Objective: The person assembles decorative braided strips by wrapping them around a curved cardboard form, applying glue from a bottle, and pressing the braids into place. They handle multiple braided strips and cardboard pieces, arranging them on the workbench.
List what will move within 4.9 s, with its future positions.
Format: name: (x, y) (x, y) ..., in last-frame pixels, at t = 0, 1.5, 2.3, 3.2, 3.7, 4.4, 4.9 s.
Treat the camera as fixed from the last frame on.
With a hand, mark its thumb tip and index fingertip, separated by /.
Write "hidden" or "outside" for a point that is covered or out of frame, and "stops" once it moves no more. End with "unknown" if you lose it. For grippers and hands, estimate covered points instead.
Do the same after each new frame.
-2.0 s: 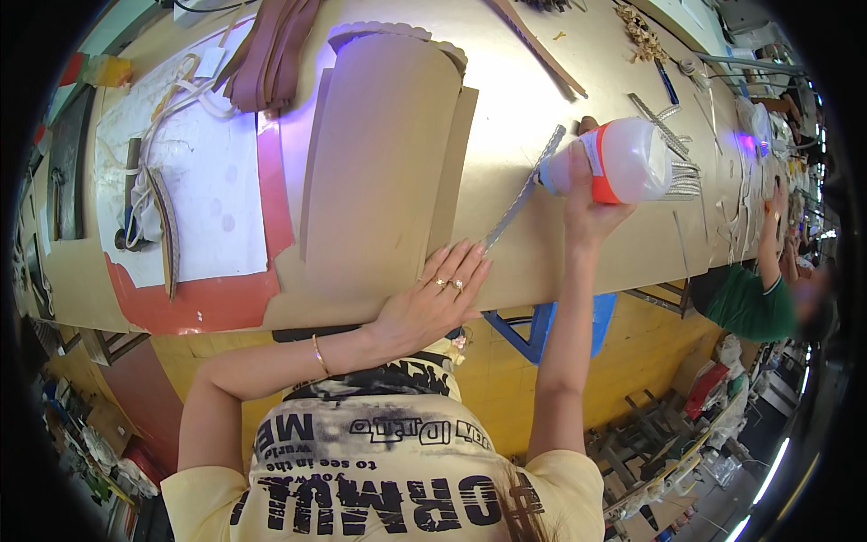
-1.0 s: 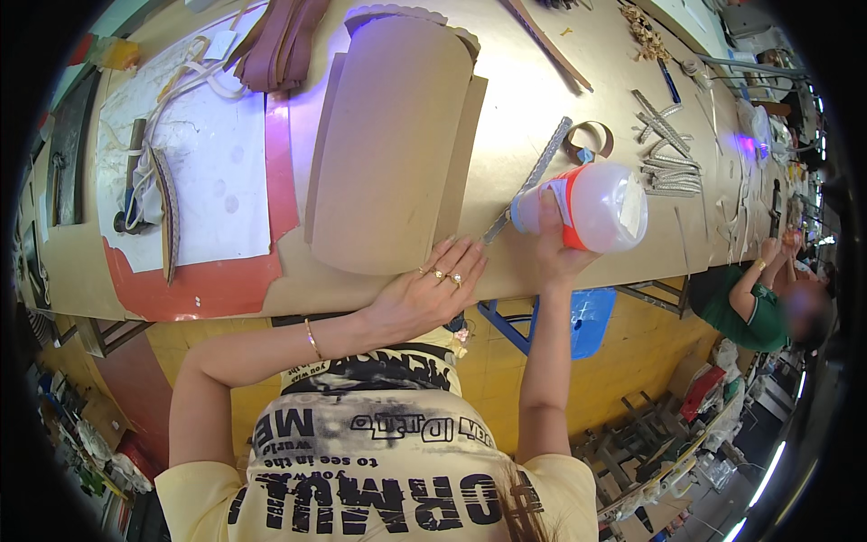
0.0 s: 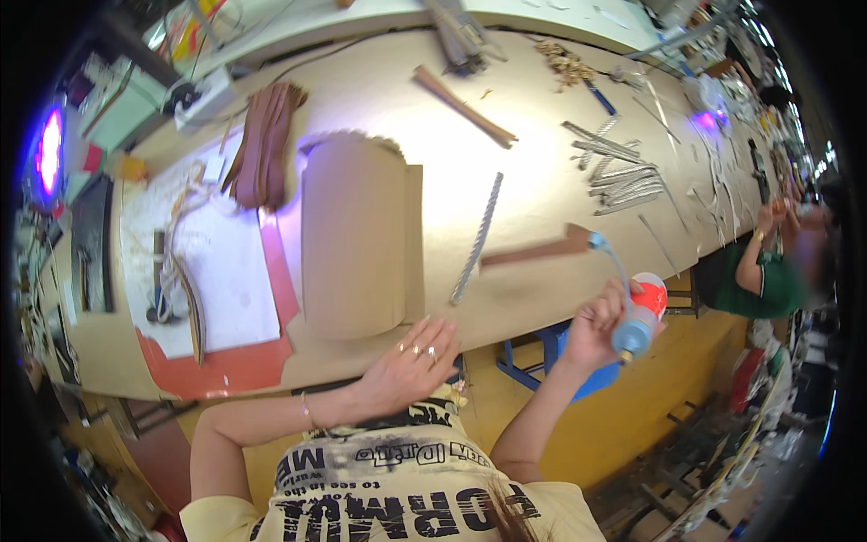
glue bottle with red label and blue cap: (639, 314) (675, 257) (657, 223) (634, 247) (622, 258) (596, 284) (603, 302)
left hand: (453, 370)/(454, 337) (538, 341)/(557, 298) (530, 350)/(546, 299) (520, 353)/(543, 306) (501, 357)/(519, 310) stops
right hand: (661, 327)/(642, 289) (664, 236)/(675, 238) (639, 204)/(654, 208) (611, 230)/(626, 228) (593, 243)/(626, 235) (563, 272)/(594, 258) (600, 296)/(606, 282)

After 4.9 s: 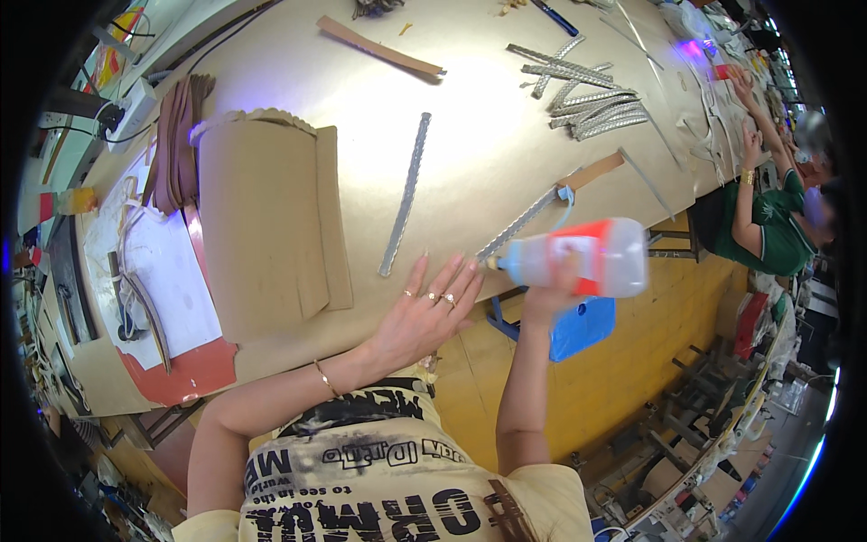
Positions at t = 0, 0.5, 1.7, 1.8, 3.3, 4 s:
glue bottle with red label and blue cap: (576, 259) (686, 379) (658, 327) (658, 330) (686, 193) (668, 205)
left hand: (466, 322)/(473, 277) (478, 329)/(485, 289) (562, 132)/(549, 104) (572, 128)/(557, 103) (520, 292)/(535, 253) (515, 290)/(527, 247)
right hand: (571, 252)/(579, 233) (695, 395)/(697, 360) (674, 337)/(662, 316) (675, 339)/(663, 318) (669, 172)/(684, 177) (650, 185)/(660, 187)

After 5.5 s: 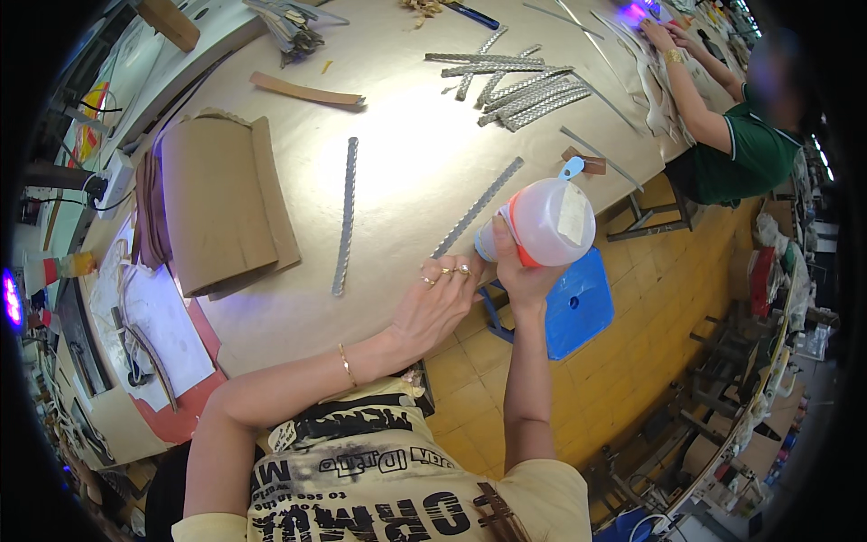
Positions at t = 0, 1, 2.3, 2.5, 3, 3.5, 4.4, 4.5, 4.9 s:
glue bottle with red label and blue cap: (542, 225) (675, 377) (573, 428) (580, 377) (556, 353) (548, 356) (602, 394) (604, 395) (605, 404)
silver braided strip: hidden hidden hidden hidden (440, 245) (440, 255) (483, 138) (434, 90) (393, 100)
left hand: (471, 291)/(479, 250) (479, 294)/(514, 261) (494, 312)/(497, 293) (471, 289)/(463, 285) (433, 260)/(426, 259) (435, 262)/(430, 265) (481, 66)/(452, 77) (434, 46)/(411, 57) (410, 54)/(408, 50)
right hand: (492, 220)/(525, 200) (692, 393)/(687, 372) (584, 434)/(582, 418) (590, 378)/(585, 364) (565, 364)/(554, 341) (557, 363)/(542, 342) (615, 400)/(613, 379) (617, 401)/(613, 379) (617, 408)/(616, 386)

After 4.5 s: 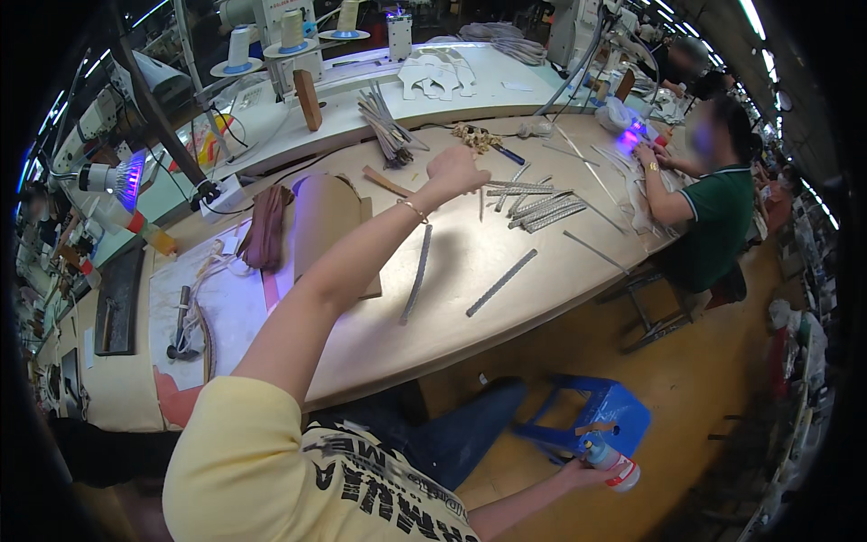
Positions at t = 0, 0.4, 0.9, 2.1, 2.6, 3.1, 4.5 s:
glue bottle with red label and blue cap: (612, 465) (614, 471) (622, 466) (649, 339) (648, 359) (639, 277) (603, 261)
silver braided strip: (481, 201) (450, 212) (449, 191) stops
silver braided strip: hidden hidden hidden hidden (541, 200) (552, 287) (541, 297)
silver braided strip: hidden hidden (519, 173) (504, 163) (494, 172) stops
left hand: (482, 174)/(467, 181) (463, 182)/(462, 179) (503, 179)/(503, 181) (492, 172)/(492, 166) (520, 207)/(517, 208) (518, 306)/(513, 308) (508, 314)/(512, 308)
right hand: (626, 465)/(621, 451) (625, 470)/(624, 457) (634, 465)/(632, 454) (646, 325)/(652, 323) (648, 347)/(650, 346) (621, 265)/(633, 267) (580, 255)/(593, 254)

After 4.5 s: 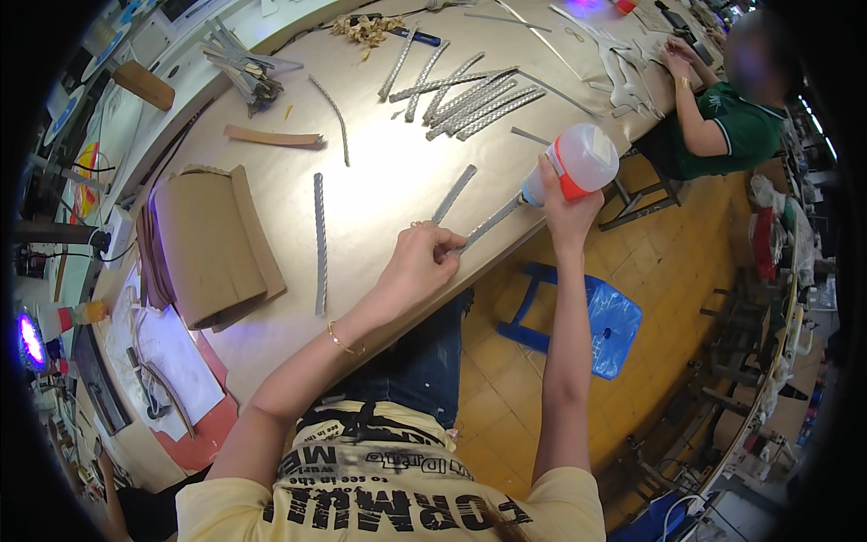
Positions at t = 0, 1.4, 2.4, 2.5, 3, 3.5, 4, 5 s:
glue bottle with red label and blue cap: (573, 165) (542, 198) (508, 229) (504, 232) (636, 240) (704, 289) (710, 325) (674, 310)
silver braided strip: (442, 213) (442, 213) (442, 213) (442, 213) (442, 213) (442, 213) (414, 206) hidden
silver braided strip: (493, 221) (475, 237) hidden hidden (503, 218) (503, 229) (424, 213) (415, 223)
left hand: (453, 253)/(458, 240) (446, 256)/(453, 243) (447, 267)/(444, 260) (446, 268)/(444, 260) (454, 266)/(447, 252) (452, 261)/(444, 258) (375, 250)/(362, 241) (480, 147)/(478, 144)
right hand: (539, 161)/(558, 155) (501, 194)/(523, 181) (461, 230)/(491, 205) (457, 234)/(488, 207) (658, 241)/(641, 220) (723, 295)/(708, 268) (728, 330)/(711, 306) (690, 310)/(679, 293)

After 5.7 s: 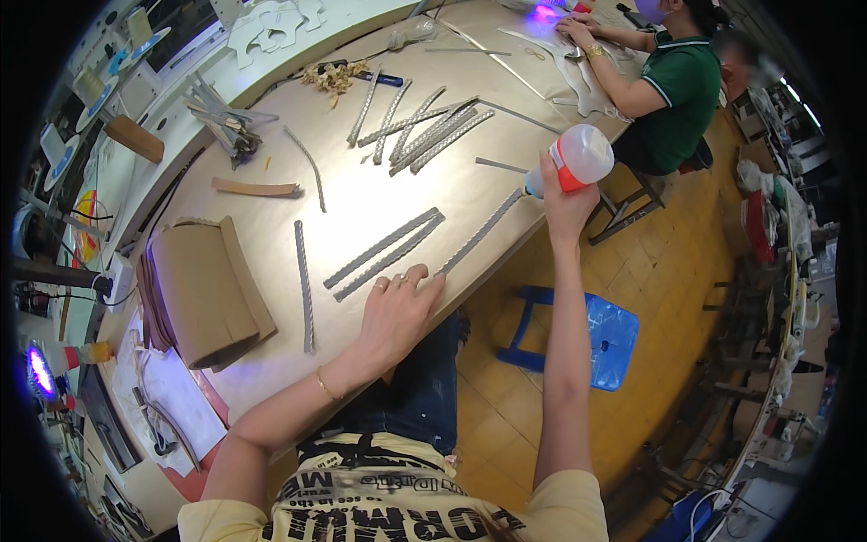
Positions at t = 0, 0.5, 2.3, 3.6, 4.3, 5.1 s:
glue bottle with red label and blue cap: (572, 163) (562, 158) (488, 235) (483, 241) (646, 219) (486, 119)
left hand: (434, 294)/(440, 276) (429, 310)/(433, 279) (433, 310)/(433, 280) (437, 308)/(429, 284) (440, 272)/(432, 271) (275, 393)/(237, 383)
right hand: (541, 155)/(561, 151) (533, 153)/(552, 149) (447, 241)/(467, 223) (447, 242)/(470, 225) (666, 213)/(645, 198) (491, 100)/(487, 93)

